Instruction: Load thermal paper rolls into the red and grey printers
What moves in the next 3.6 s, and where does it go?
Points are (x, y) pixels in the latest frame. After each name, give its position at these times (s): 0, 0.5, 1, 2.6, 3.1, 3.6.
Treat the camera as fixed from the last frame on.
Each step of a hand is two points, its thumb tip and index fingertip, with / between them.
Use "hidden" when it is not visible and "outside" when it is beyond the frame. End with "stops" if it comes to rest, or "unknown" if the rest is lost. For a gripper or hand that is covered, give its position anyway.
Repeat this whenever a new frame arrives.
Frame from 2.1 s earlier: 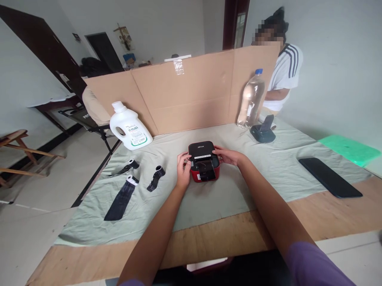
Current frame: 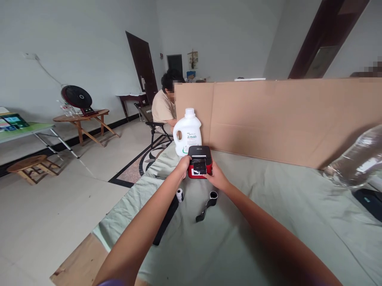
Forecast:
right hand: (203, 173)/(207, 157) (234, 187)/(235, 174) (234, 180)/(233, 174) unknown

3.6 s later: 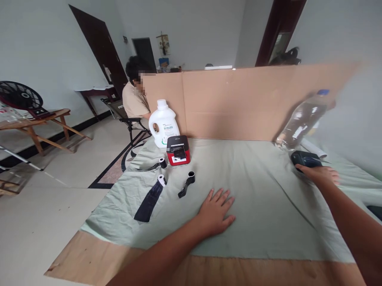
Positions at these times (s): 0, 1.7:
right hand: (293, 164)/(333, 166) (178, 160)/(179, 156)

